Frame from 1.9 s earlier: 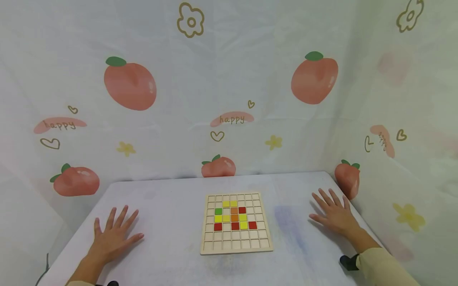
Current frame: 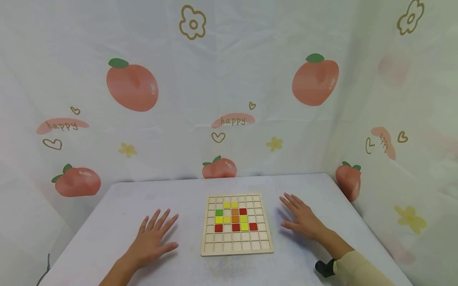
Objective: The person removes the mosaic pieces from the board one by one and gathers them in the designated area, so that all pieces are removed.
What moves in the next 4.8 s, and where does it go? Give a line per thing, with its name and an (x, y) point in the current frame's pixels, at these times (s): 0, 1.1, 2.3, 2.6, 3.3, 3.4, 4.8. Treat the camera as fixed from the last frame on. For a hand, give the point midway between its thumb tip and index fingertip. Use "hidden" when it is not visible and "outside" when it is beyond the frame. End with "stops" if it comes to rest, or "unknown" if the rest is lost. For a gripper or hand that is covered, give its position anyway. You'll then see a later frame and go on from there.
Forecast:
left hand: (175, 231) (193, 230) (205, 239) (206, 241) (206, 241) (207, 241) (205, 231)
right hand: (280, 212) (259, 213) (250, 228) stops

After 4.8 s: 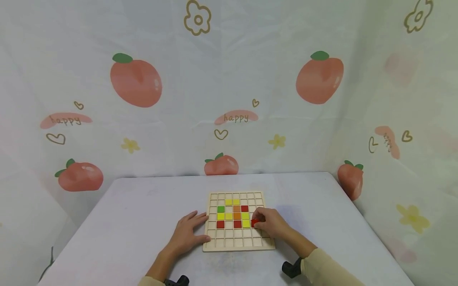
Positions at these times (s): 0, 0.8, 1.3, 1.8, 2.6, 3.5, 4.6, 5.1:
red square mosaic tile: (255, 222) (257, 219) (261, 216) (264, 212) (271, 205) (275, 200) stops
right hand: (251, 225) (254, 222) (258, 218) (262, 215) (269, 207) (274, 201) (275, 193) (269, 192)

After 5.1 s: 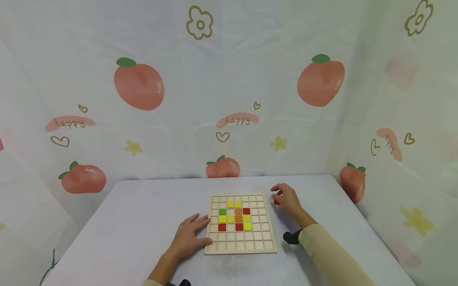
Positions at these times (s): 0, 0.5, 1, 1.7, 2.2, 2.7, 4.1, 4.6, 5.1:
right hand: (271, 195) (265, 194) (259, 197) (245, 204) (242, 209) stops

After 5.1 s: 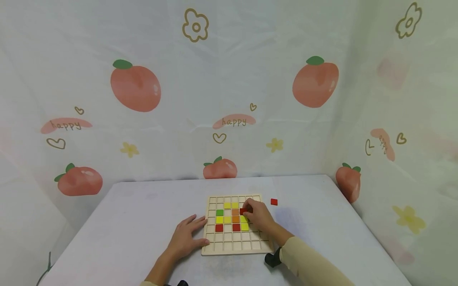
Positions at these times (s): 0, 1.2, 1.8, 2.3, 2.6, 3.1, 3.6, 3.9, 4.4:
red square mosaic tile: (243, 211) (250, 212) (260, 210) (269, 207) (272, 206) (277, 206) (281, 204) stops
right hand: (240, 213) (248, 214) (259, 212) (268, 209) (272, 208) (277, 207) (281, 205) stops

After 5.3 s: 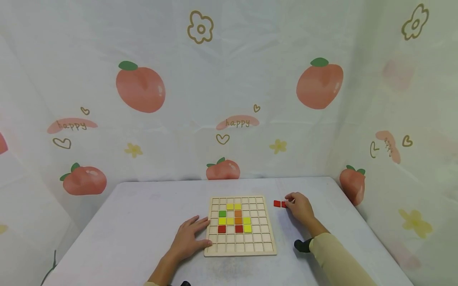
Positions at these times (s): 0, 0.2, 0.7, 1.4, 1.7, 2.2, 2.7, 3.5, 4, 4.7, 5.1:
right hand: (285, 203) (285, 202) (281, 202) (271, 203) (267, 204) (261, 207) (256, 210) (249, 214) (244, 217) (243, 224) (243, 224)

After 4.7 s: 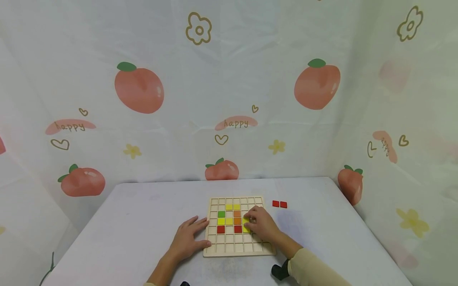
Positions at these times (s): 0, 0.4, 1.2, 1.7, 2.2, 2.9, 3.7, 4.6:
yellow square mosaic tile: (245, 221) (246, 221) (246, 221) (245, 222) (245, 222) (246, 221) (255, 217) (273, 207)
right hand: (241, 224) (242, 224) (242, 223) (242, 221) (243, 220) (241, 222) (253, 218) (272, 208)

